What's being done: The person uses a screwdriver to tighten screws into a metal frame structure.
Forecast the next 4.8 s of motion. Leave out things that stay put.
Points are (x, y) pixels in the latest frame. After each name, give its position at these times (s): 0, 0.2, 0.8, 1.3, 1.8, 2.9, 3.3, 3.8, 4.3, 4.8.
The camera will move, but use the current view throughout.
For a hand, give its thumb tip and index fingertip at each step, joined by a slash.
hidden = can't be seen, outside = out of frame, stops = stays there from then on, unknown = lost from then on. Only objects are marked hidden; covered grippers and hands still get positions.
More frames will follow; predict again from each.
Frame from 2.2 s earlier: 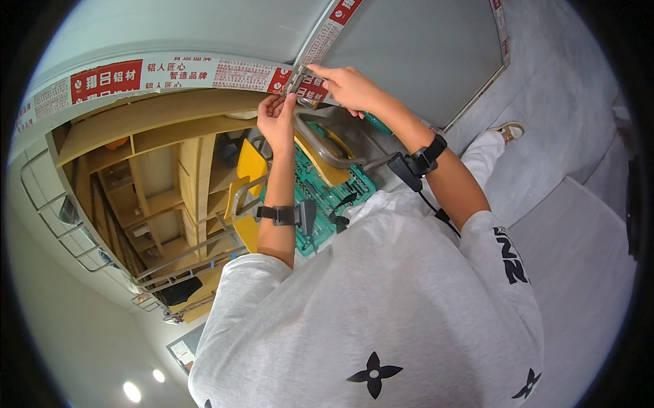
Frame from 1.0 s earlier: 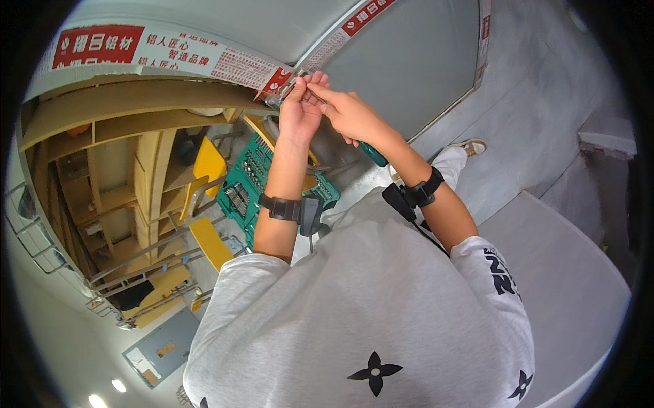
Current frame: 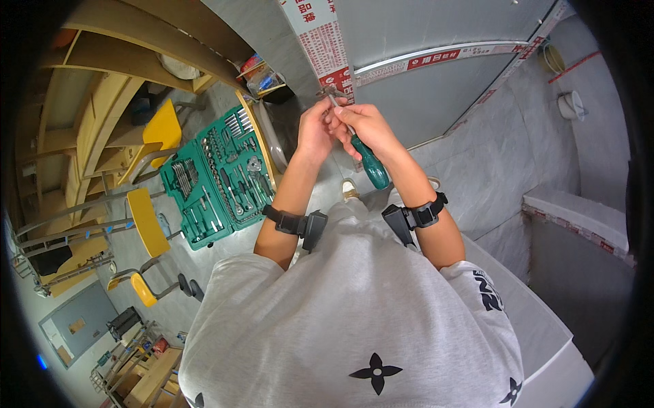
green-handled screwdriver: (359, 144) (359, 144) (361, 143) (367, 139) (358, 148) (355, 150) (368, 140) (358, 138) (355, 130) (357, 129)
small metal latch: (329, 93) (329, 92) (330, 93) (329, 92) (331, 94) (339, 87) (332, 80) (320, 75) (318, 73) (317, 70)
left hand: (328, 99)/(344, 103) (327, 98)/(343, 101) (326, 97)/(342, 101) (325, 97)/(318, 97) (323, 97)/(319, 96) (327, 95)/(323, 99) (319, 91)/(315, 96) (312, 87)/(313, 94) (310, 86)/(310, 92) (304, 84)/(306, 89)
right hand: (339, 108)/(335, 125) (340, 109)/(336, 125) (342, 106)/(336, 124) (349, 99)/(341, 111) (336, 112)/(339, 125) (336, 112)/(333, 126) (362, 104)/(353, 115) (352, 102)/(341, 113) stops

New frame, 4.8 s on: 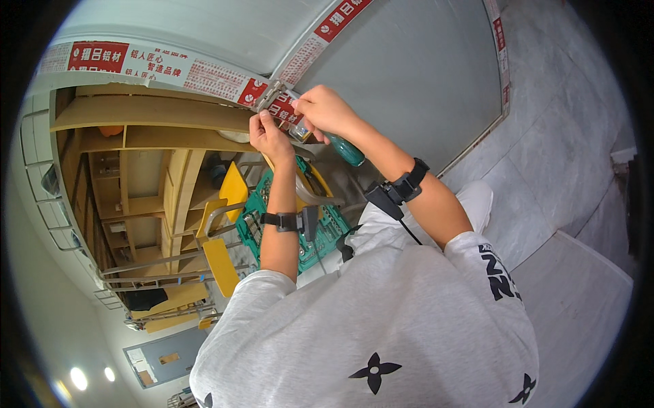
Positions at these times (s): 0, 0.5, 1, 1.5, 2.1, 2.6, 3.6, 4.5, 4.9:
green-handled screwdriver: (326, 131) (328, 121) (313, 105) (302, 98) (300, 96) (316, 128) (310, 99) (308, 93) (318, 95)
small metal latch: (271, 95) (269, 95) (271, 94) (271, 98) (274, 102) (283, 113) (278, 91) (275, 89) (284, 88)
left hand: (263, 112)/(272, 116) (264, 111)/(273, 117) (266, 109)/(273, 114) (268, 111)/(268, 119) (277, 110)/(267, 124) (268, 110)/(269, 115) (274, 96)/(268, 109) (270, 97)/(268, 97) (281, 95)/(277, 94)
right hand: (297, 103)/(301, 118) (295, 96)/(304, 110) (293, 93)/(305, 99) (283, 81)/(285, 76) (286, 88)/(291, 85) (298, 116)/(302, 114) (294, 85)/(285, 82) (298, 86)/(282, 83) (306, 84)/(292, 80)

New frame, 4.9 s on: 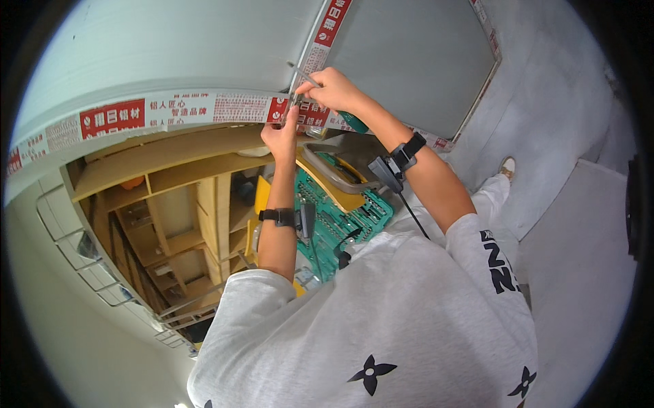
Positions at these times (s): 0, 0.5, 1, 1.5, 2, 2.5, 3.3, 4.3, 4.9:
green-handled screwdriver: (328, 97) (461, 224) (385, 143) (325, 142) (323, 140) (325, 142) (323, 143) (335, 114) (332, 114)
small metal latch: (295, 99) (301, 105) (305, 102) (305, 101) (308, 100) (309, 99) (310, 98) (293, 102) (288, 102)
left hand: (295, 106)/(290, 106) (300, 108)/(292, 108) (304, 105)/(295, 104) (306, 105)/(297, 103) (310, 104)/(297, 104) (311, 103)/(298, 103) (312, 103)/(300, 102) (291, 106)/(287, 106) (287, 108)/(285, 108)
right hand: (314, 91)/(300, 90) (453, 220)/(454, 221) (382, 156)/(379, 141) (324, 145)/(325, 135) (319, 143)/(323, 135) (327, 150)/(323, 129) (323, 147)/(324, 149) (338, 120)/(333, 112) (335, 121)/(329, 120)

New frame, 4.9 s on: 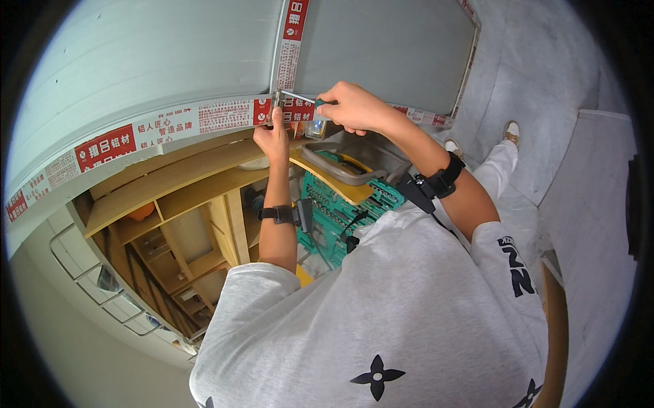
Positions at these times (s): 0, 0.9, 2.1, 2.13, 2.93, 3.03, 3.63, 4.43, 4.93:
green-handled screwdriver: (320, 103) (329, 113) (327, 120) (327, 120) (339, 83) (328, 83) (345, 83) (299, 72) (305, 65)
small metal latch: (277, 102) (283, 108) (281, 104) (281, 103) (285, 107) (281, 108) (288, 105) (292, 104) (296, 101)
left hand: (277, 107)/(276, 108) (279, 110)/(276, 112) (280, 108)/(279, 110) (279, 108)/(279, 110) (286, 122)/(283, 121) (287, 129)/(283, 129) (287, 120)/(291, 127) stops
right hand: (323, 109)/(319, 110) (331, 120)/(329, 114) (329, 127)/(324, 121) (329, 127)/(323, 121) (345, 88)/(336, 83) (335, 87)/(325, 84) (344, 89)/(342, 86) (297, 93)/(300, 86) (302, 88)/(305, 80)

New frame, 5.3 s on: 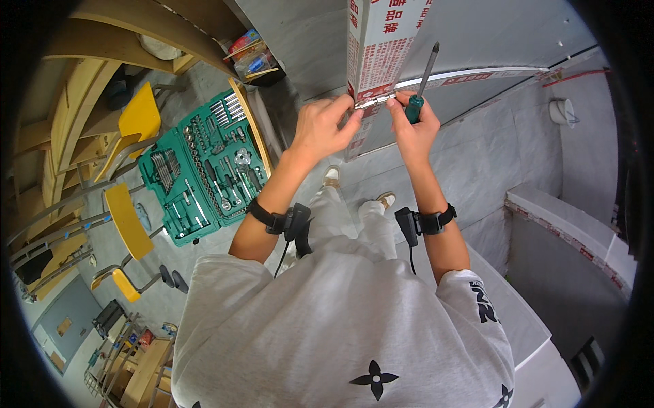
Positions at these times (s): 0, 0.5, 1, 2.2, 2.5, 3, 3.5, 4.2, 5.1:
green-handled screwdriver: (419, 96) (419, 100) (420, 99) (392, 84) (391, 82) (392, 77) (392, 90) (369, 188) (369, 190)
small metal latch: (376, 100) (378, 99) (379, 100) (371, 91) (377, 87) (376, 85) (367, 100) (355, 106) (355, 106)
left hand: (358, 111)/(349, 110) (361, 109)/(353, 108) (359, 110)/(354, 108) (362, 95)/(350, 81) (364, 90)/(353, 80) (361, 87)/(350, 75) (327, 109)/(334, 112) (355, 126)/(362, 112) (346, 123)/(356, 109)
right hand: (391, 100)/(397, 98) (392, 100)/(397, 98) (392, 101)/(400, 100) (381, 91)/(390, 89) (380, 92)/(390, 88) (383, 87)/(392, 88) (375, 98)/(383, 96) (374, 192)/(363, 198) (382, 187)/(359, 189)

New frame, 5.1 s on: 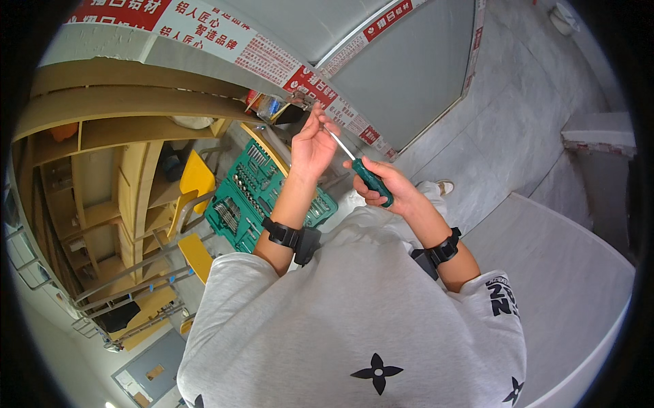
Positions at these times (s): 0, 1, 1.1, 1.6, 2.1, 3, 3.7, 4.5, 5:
green-handled screwdriver: (357, 163) (362, 182) (363, 177) (382, 168) (389, 170) (372, 141) (351, 129) (356, 126) (362, 122)
small metal latch: (300, 100) (300, 100) (300, 100) (300, 100) (312, 90) (313, 81) (305, 80) (308, 82) (310, 84)
left hand: (313, 117)/(318, 102) (330, 128)/(338, 125) (329, 123)/(337, 120) (326, 117)/(325, 114) (309, 96)/(306, 101) (309, 91)/(302, 103) (295, 84)/(281, 72) (307, 92)/(291, 78) (291, 100)/(285, 83)
right hand: (367, 155)/(348, 166) (346, 159)/(338, 127) (347, 154)/(336, 122) (357, 145)/(343, 117) (367, 144)/(352, 117) (352, 116)/(339, 92) (335, 101)/(324, 78) (337, 99)/(327, 78) (340, 99)/(329, 78)

